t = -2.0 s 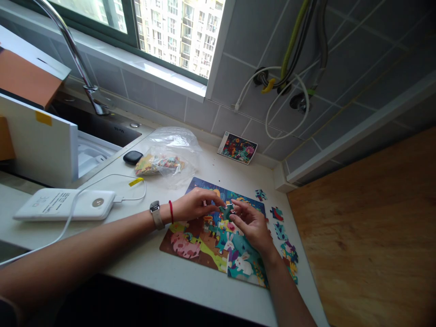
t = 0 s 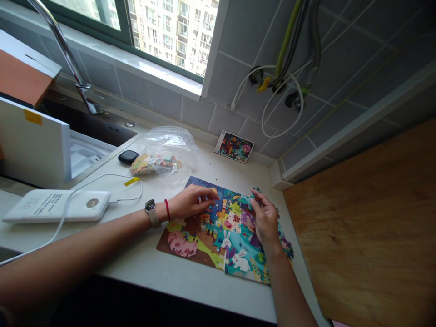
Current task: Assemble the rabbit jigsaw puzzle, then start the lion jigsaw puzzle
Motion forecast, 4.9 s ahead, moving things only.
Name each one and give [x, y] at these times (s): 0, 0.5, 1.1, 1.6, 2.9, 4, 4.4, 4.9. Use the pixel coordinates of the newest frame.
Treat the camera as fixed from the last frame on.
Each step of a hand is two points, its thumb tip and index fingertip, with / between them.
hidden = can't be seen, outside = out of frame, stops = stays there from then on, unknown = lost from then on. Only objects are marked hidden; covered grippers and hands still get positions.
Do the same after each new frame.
teal jigsaw piece: [251, 199] [249, 199] [282, 213] [275, 211] [267, 207] stops
jigsaw piece with purple leaf: [286, 251] [286, 251] [286, 251] [286, 251] [293, 246] [236, 260] [232, 267] [225, 267]
left hand: [214, 202]/[216, 202] [214, 202]/[216, 202] [215, 205]/[217, 205] [215, 207]/[218, 207] [215, 206]/[218, 206] [221, 229]/[222, 227] [224, 272]/[240, 258] [220, 266]/[227, 253]
right hand: [250, 197]/[251, 191] [249, 198]/[254, 201] [285, 203]/[282, 207] [272, 215]/[275, 204] [284, 244]/[285, 237] [237, 250]/[239, 249] [235, 254]/[234, 256] [273, 288]/[272, 276]

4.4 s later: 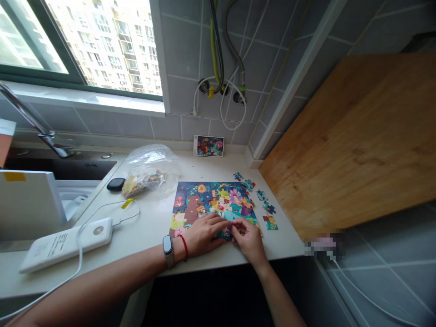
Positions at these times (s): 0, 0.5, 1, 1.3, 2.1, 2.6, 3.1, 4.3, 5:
jigsaw piece with purple leaf: [227, 232] [219, 230] [210, 226] [207, 228] [218, 233] [217, 238] [218, 236] [221, 232] [217, 232]
left hand: [225, 241]/[234, 226] [220, 236]/[223, 226] [213, 232]/[211, 219] [210, 234]/[210, 223] [217, 244]/[223, 232] [223, 244]/[222, 240] [222, 244]/[217, 231] [218, 239]/[223, 233] [218, 241]/[223, 234]
right hand: [228, 224]/[230, 227] [263, 237]/[261, 231] [255, 234]/[253, 231] [257, 236]/[253, 233] [261, 240]/[255, 239] [262, 241]/[256, 238] stops

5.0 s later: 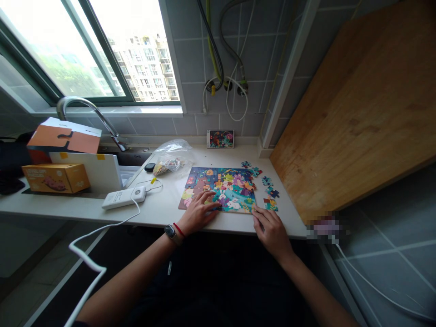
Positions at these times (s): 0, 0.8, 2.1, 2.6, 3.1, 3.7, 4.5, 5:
jigsaw piece with orange leaf: [270, 204] [271, 204] [239, 188] [200, 186] [200, 187] [200, 185] [207, 180] [210, 186]
left hand: [216, 210]/[221, 206] [214, 204]/[216, 201] [206, 195]/[210, 198] [198, 190]/[202, 179] [195, 190]/[199, 179] [193, 187]/[195, 182] [204, 183]/[205, 178] [206, 186]/[207, 182]
right hand: [256, 218]/[248, 212] [268, 209]/[268, 200] [237, 188]/[239, 186] [201, 182]/[200, 181] [204, 183]/[202, 183] [215, 167]/[212, 172] [260, 148]/[245, 158] [254, 148]/[245, 159]

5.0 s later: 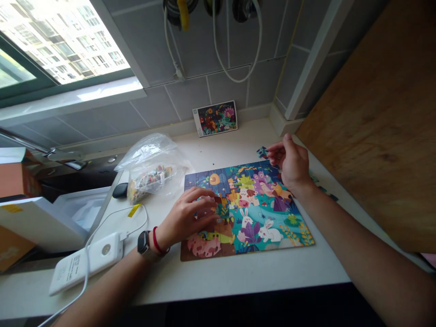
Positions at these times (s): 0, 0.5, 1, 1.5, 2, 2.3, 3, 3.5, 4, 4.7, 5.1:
jigsaw piece with orange leaf: [222, 211] [226, 232] [228, 241] stops
light blue leafy jigsaw piece: [308, 175] [308, 175] [308, 175] [308, 175] [308, 175] [308, 175] [308, 175] [309, 174] [306, 171] [297, 170] [252, 183]
left hand: [217, 216]/[217, 208] [221, 248]/[227, 235] [222, 268]/[227, 245] [221, 248]/[226, 237] [212, 233]/[220, 205] [212, 235]/[220, 207] [212, 222]/[218, 206] [209, 214]/[217, 206] [209, 214]/[217, 207] [186, 185]/[192, 176] [181, 184]/[191, 177]
right hand: [290, 130]/[270, 150] [275, 137]/[261, 156] [270, 141]/[259, 159] [273, 138]/[261, 156] [270, 141]/[260, 158] [278, 140]/[267, 157] [314, 188]/[303, 166] [312, 182]/[306, 169] [311, 183]/[305, 169] [298, 171]/[310, 164] [256, 183]/[264, 171]

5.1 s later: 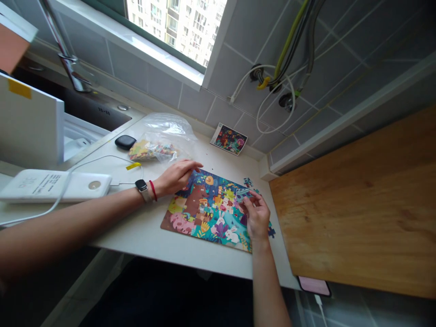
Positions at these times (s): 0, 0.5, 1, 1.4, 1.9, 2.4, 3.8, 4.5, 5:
light blue leafy jigsaw piece: [242, 196] [182, 221] [171, 220] [170, 222] [168, 222] [165, 224] [169, 222] stops
left hand: [194, 170]/[203, 169] [198, 172]/[206, 170] [199, 174]/[206, 171] [200, 177]/[206, 175] [201, 180]/[206, 176] [201, 181]/[207, 177] [205, 199]/[208, 202] [206, 206]/[211, 208] [180, 218]/[209, 186]
right hand: [245, 197]/[250, 194] [187, 218]/[185, 206] [184, 211]/[169, 205] [175, 229]/[170, 210] [166, 218]/[169, 213] [169, 217]/[175, 220] [245, 216]/[243, 216] [268, 230]/[273, 226] [267, 234]/[271, 227]

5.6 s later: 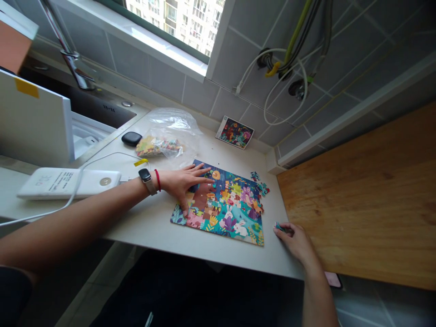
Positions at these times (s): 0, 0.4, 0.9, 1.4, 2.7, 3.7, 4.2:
navy and teal jigsaw piece: [281, 228] [281, 228] [272, 222] [218, 198] [249, 200] [253, 203] [246, 206]
left hand: [185, 214]/[213, 183] [195, 207]/[215, 176] [210, 174]/[213, 175] [213, 199]/[217, 195] [211, 193]/[217, 188] [212, 192]/[212, 192] [211, 192]/[211, 193]
right hand: [275, 228]/[278, 227] [275, 227]/[281, 225] [272, 217]/[272, 216] [221, 202]/[220, 199] [253, 200]/[255, 195] [260, 201]/[261, 199] [249, 201]/[248, 198]

